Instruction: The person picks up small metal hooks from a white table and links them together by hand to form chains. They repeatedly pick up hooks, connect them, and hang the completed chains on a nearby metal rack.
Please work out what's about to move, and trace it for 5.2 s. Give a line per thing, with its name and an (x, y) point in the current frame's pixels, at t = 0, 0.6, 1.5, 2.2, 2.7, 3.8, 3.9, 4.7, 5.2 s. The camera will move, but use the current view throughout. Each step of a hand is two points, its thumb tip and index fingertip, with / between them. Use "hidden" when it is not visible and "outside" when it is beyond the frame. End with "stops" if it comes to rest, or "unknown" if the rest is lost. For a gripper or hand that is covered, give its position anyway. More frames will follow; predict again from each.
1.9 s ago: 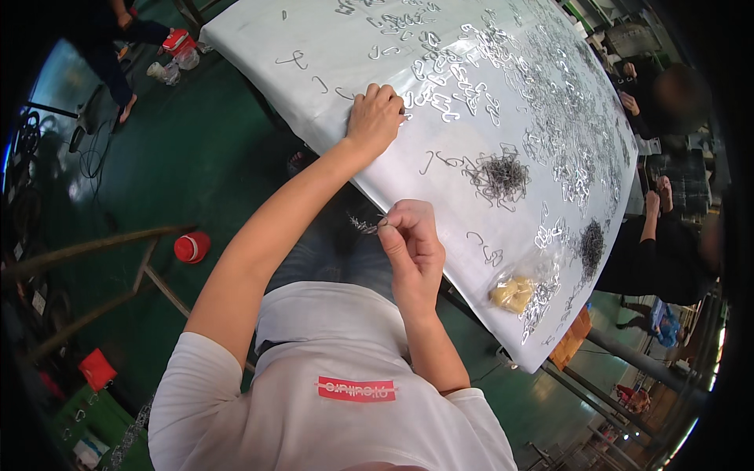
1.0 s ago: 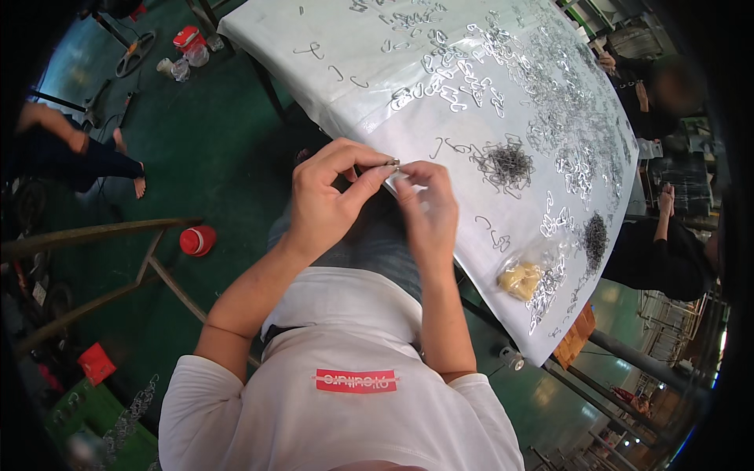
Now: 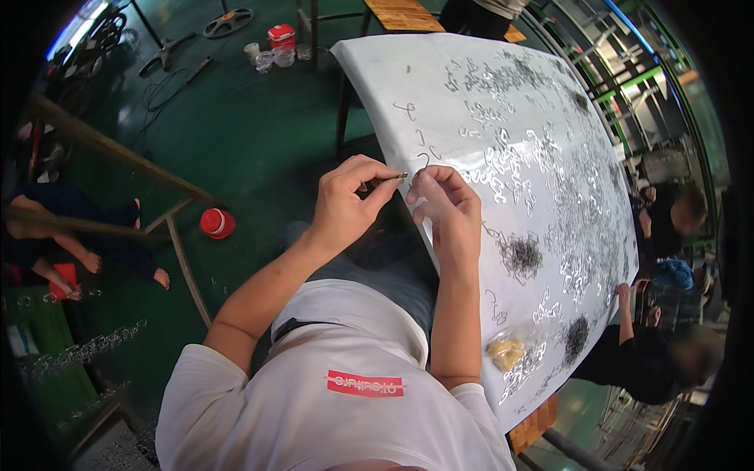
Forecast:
long chain of metal hooks: hidden hidden (83, 164) hidden hidden (33, 297) (33, 297) (86, 292) (80, 294)
flat silver hook: (401, 177) (322, 102) hidden hidden hidden hidden hidden hidden hidden
thin dark wire hook: (421, 165) (332, 80) hidden hidden hidden hidden hidden hidden hidden
left hand: (392, 181)/(393, 173) (319, 115)/(314, 103) (160, 236)/(156, 229) (162, 281)/(159, 278) (169, 281)/(166, 279) (184, 284)/(181, 282) (189, 282)/(185, 280) (196, 290)/(194, 290) (194, 288)/(191, 288)
right hand: (423, 172)/(418, 174) (338, 93)/(341, 96) unknown

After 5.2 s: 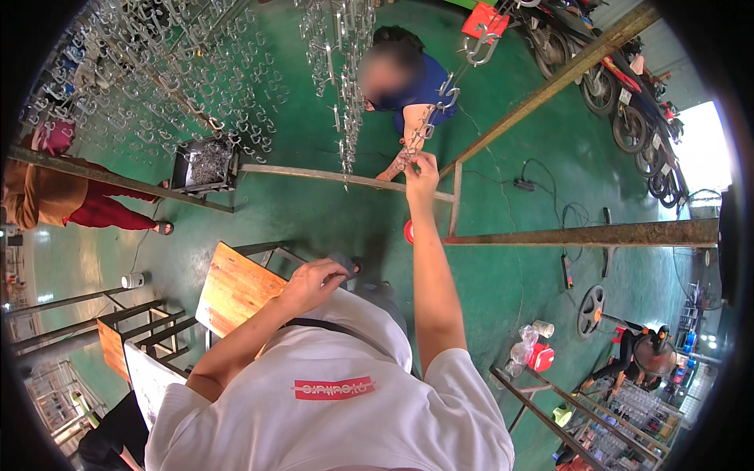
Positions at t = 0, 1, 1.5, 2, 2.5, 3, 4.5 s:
long chain of metal hooks: (438, 106) outside outside outside outside (522, 62) (522, 62)
short chain of metal hooks: hidden (491, 180) (549, 103) (559, 17) (547, 39) (631, 146) hidden
left hand: (341, 279)/(345, 273) (529, 28)/outside unknown
right hand: (400, 159)/(404, 155) (522, 145)/(528, 141) (599, 36)/(597, 36) outside outside/(562, 8) (617, 146)/(635, 116) (450, 455)/(482, 448)

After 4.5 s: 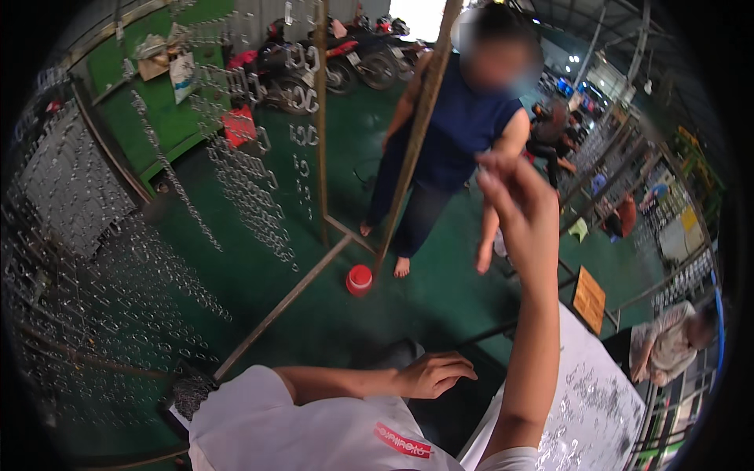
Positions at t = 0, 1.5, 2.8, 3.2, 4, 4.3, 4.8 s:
short chain of metal hooks: hidden hidden (501, 365) (482, 423) (482, 438) (476, 444) (474, 449)
flat silver hook: hidden hidden hidden hidden (528, 439) (535, 433) (505, 439)
left hand: (456, 377)/(472, 376) (390, 322)/(399, 318) (481, 320)/(488, 316) (523, 421)/(525, 422) (518, 433)/(523, 436) (524, 429)/(530, 431) (509, 436)/(513, 435)
right hand: (483, 181)/(482, 165) outside (511, 350)/(513, 347) (480, 423)/(486, 423) (479, 441)/(484, 441) (472, 445)/(477, 447) (478, 448)/(482, 449)

